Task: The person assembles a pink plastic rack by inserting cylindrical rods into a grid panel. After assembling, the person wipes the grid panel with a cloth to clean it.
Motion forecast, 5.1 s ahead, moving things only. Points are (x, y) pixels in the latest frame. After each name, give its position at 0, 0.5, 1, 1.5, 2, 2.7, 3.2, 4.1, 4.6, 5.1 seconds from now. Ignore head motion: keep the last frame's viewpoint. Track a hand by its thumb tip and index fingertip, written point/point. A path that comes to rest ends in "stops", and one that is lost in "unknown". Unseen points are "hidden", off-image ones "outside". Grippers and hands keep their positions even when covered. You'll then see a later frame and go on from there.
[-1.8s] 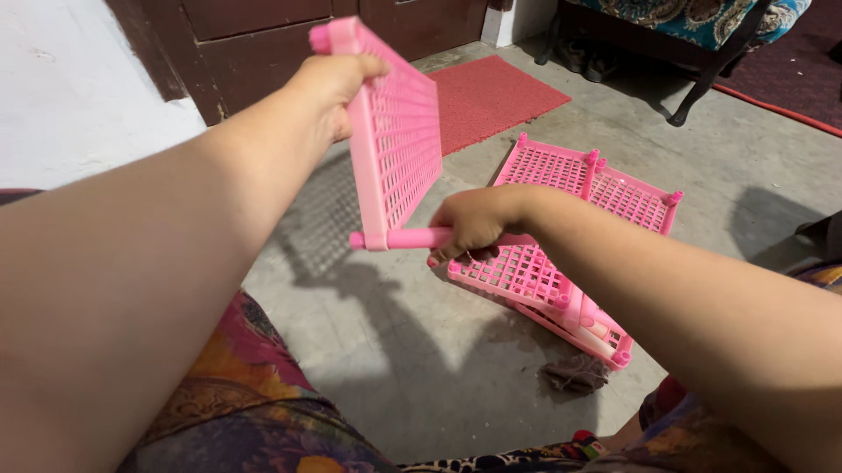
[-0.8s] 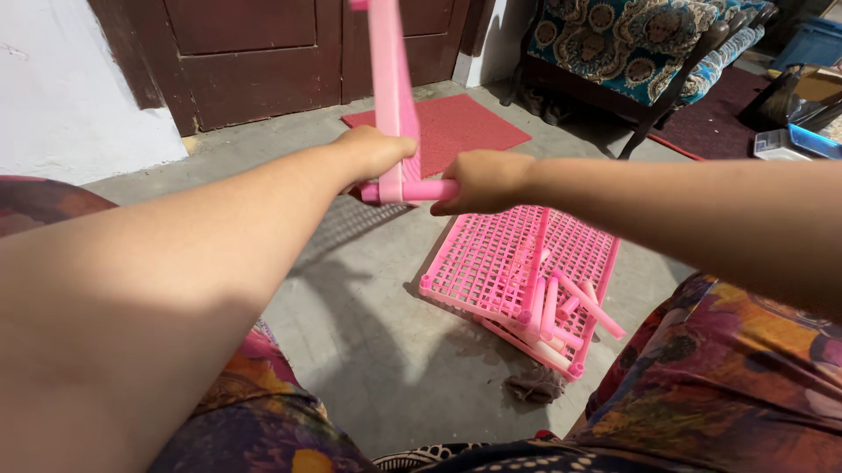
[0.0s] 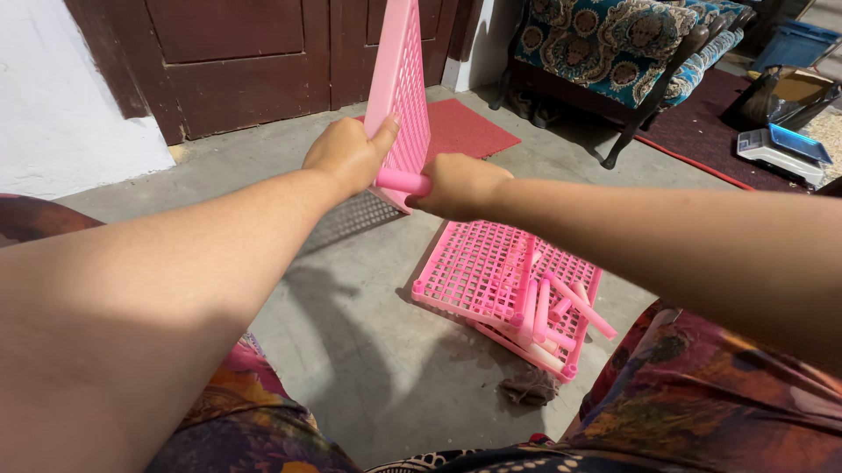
pink plastic grid panel: (403, 105) (405, 114) (367, 128) (335, 145) (320, 182) (335, 187) (376, 248) (370, 268) (370, 268) (360, 256)
pink plastic rod: (445, 191) (449, 216) (483, 230) (549, 300) (566, 298) stops
brown cloth: (529, 389) (529, 389) (529, 389) (529, 389) (521, 383) (513, 376) (476, 275) (427, 261) (435, 236) (456, 348)
left hand: (397, 117)/(378, 148) (401, 150)/(378, 183) (347, 157)/(334, 186) (363, 166)/(359, 165) (330, 180)/(331, 180) (332, 205)/(338, 195) (358, 301)/(344, 314) (407, 249)/(412, 229) (409, 208)/(429, 209) (359, 274)/(361, 265)
right hand: (414, 206)/(433, 198) (413, 236)/(442, 235) (440, 230)/(452, 237) (544, 299)/(546, 300) (538, 371)/(538, 371) (517, 368)/(512, 370) (500, 276)/(491, 278) (439, 235)/(434, 232) (444, 216)/(405, 235) (448, 344)/(449, 349)

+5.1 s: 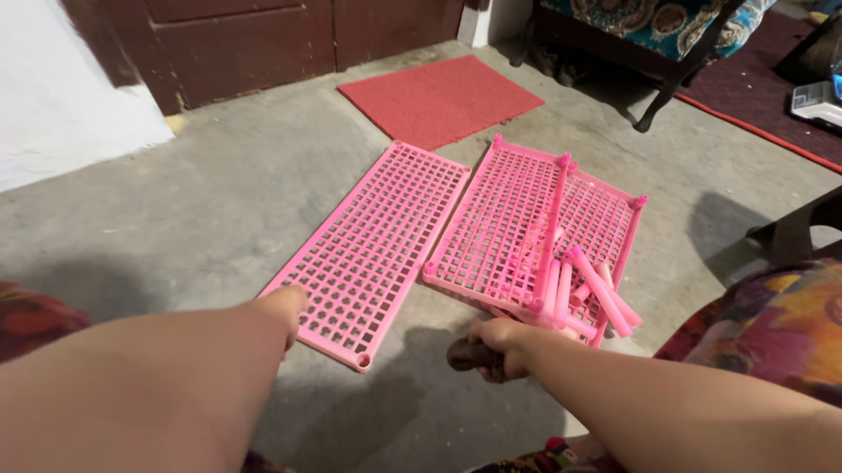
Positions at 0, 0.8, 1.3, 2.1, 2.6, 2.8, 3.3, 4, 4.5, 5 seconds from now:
pink plastic grid panel: (375, 243) (378, 216) (442, 142) (494, 168) (430, 147) (391, 121) (401, 150) (449, 139) (415, 119) (419, 118)
brown cloth: (474, 356) (474, 321) (489, 111) outside outside (436, 47) (463, 62) (451, 144) (528, 149) (531, 151)
left hand: (373, 262)/(377, 252) (314, 240)/(315, 232) (394, 108)/(399, 95) (408, 118)/(419, 95) (391, 103)/(395, 79) (370, 101)/(363, 75) (362, 109)/(365, 95) (316, 74)/(346, 94) (278, 54)/(316, 69) (287, 63)/(321, 77)
right hand: (469, 337)/(470, 342) (459, 303)/(457, 311) (501, 80)/(490, 87) outside outside outside (453, 12)/(434, 32) (426, 146)/(426, 142) (501, 145)/(515, 144) (505, 149)/(521, 151)

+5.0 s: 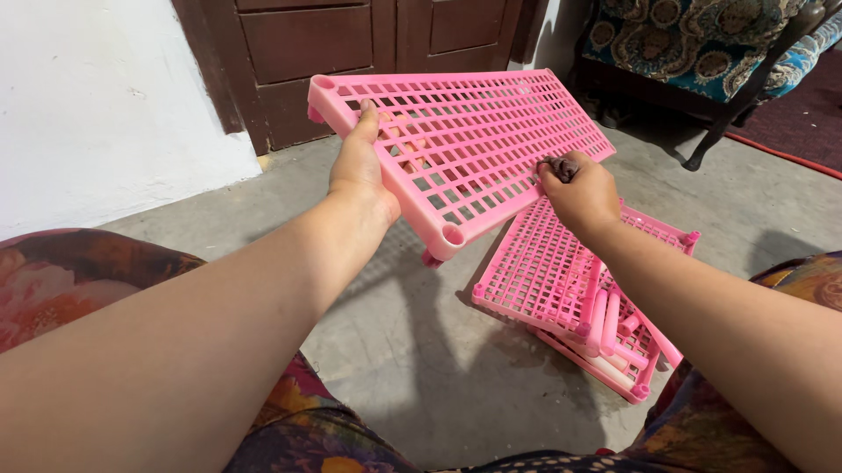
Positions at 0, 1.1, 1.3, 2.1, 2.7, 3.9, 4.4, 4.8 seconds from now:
pink plastic grid panel: (467, 142) (486, 161) (487, 142) (484, 146) (504, 202) (584, 165) (606, 191) (599, 184)
brown cloth: (562, 169) (442, 94) (418, 145) (429, 168) (443, 137) (474, 99) (684, 72) (545, 75)
left hand: (365, 100)/(386, 110) (394, 99)/(418, 114) (368, 88)/(399, 99) (369, 78)/(403, 96) (426, 126)/(439, 156) (451, 170)/(478, 143) (471, 181)/(506, 147) (470, 177)/(499, 141)
right hand: (539, 168)/(553, 171) (414, 100)/(431, 104) (394, 149)/(415, 146) (406, 169)/(420, 151) (419, 138)/(435, 128) (477, 112)/(491, 87) (659, 63)/(673, 63) (535, 77)/(551, 71)

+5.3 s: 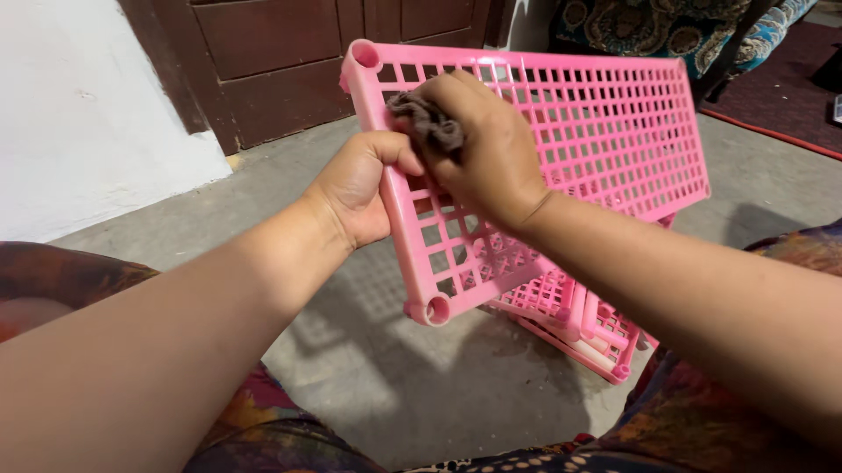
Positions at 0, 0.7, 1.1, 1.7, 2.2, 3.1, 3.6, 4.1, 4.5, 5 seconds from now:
pink plastic grid panel: (546, 155) (472, 95) (450, 87) (467, 91) (476, 86) (519, 137) (543, 190) (546, 206) (524, 176) (487, 133)
brown cloth: (428, 124) (422, 185) (538, 125) (603, 108) (561, 78) (669, 103) (503, 118) (461, 127) (647, 132) (521, 131)
left hand: (417, 162)/(446, 136) (367, 121)/(392, 76) (344, 113)/(365, 64) (346, 112)/(372, 69) (335, 116)/(364, 72) (361, 147)/(402, 101) (401, 184)/(417, 164) (419, 198)/(447, 175) (395, 176)/(413, 152) (354, 146)/(377, 102)
right hand: (431, 137)/(439, 110) (434, 191)/(425, 157) (516, 128)/(524, 118) (569, 102)/(578, 100) (549, 87)/(556, 71) (644, 95)/(649, 95) (493, 128)/(502, 107) (473, 140)/(477, 115) (615, 123)/(625, 121) (508, 141)/(522, 124)

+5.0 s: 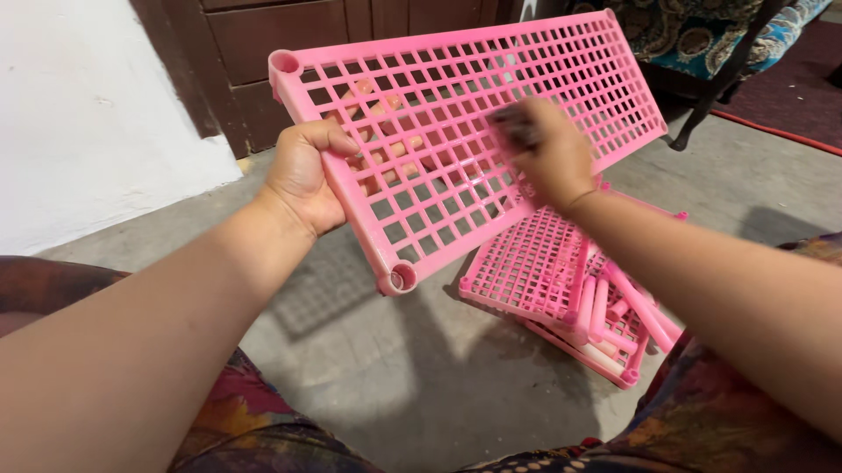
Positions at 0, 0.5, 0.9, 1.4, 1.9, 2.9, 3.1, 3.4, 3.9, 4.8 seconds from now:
pink plastic grid panel: (480, 129) (458, 125) (362, 109) (402, 187) (336, 87) (400, 94) (415, 96) (407, 100) (424, 121) (351, 85)
brown cloth: (516, 127) (616, 171) (548, 180) (525, 140) (601, 123) (496, 128) (487, 107) (663, 101) (591, 94) (621, 131)
left hand: (348, 144)/(371, 101) (296, 65)/(345, 65) (445, 177)/(451, 158) (380, 179)/(397, 183) (373, 135)/(387, 123) (403, 159)/(428, 148) (396, 162)/(423, 149) (376, 156)/(414, 138) (404, 177)/(431, 166) (360, 138)/(385, 120)
right hand: (503, 138)/(517, 120) (600, 150)/(611, 155) (533, 162)/(543, 168) (500, 144)/(512, 139) (576, 120)/(597, 123) (495, 149)/(500, 118) (484, 131)/(499, 98) (645, 102)/(664, 104) (578, 113)/(597, 97) (596, 133)/(605, 125)

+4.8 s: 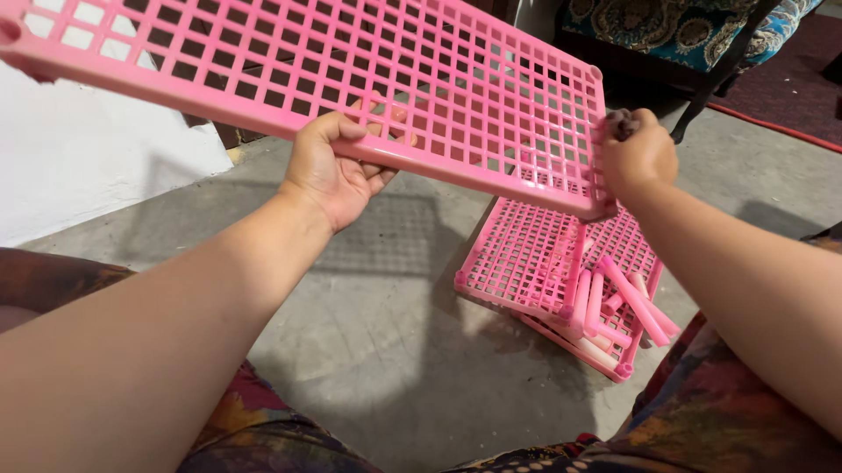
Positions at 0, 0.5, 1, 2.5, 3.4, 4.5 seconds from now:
pink plastic grid panel: (349, 72) (342, 67) (366, 77) (476, 161) (435, 153) (416, 192)
brown cloth: (622, 125) (507, 126) (635, 137) (425, 106) (525, 70) (437, 69)
left hand: (357, 127)/(383, 110) (356, 130)/(377, 114) (340, 136)/(365, 118) (454, 144)/(457, 128) (414, 128)/(403, 106) (410, 115)/(400, 113)
right hand: (597, 127)/(606, 118) (501, 140)/(508, 114) (636, 84)/(620, 101) (417, 111)/(437, 88) (515, 68)/(521, 56) (394, 76)/(413, 57)

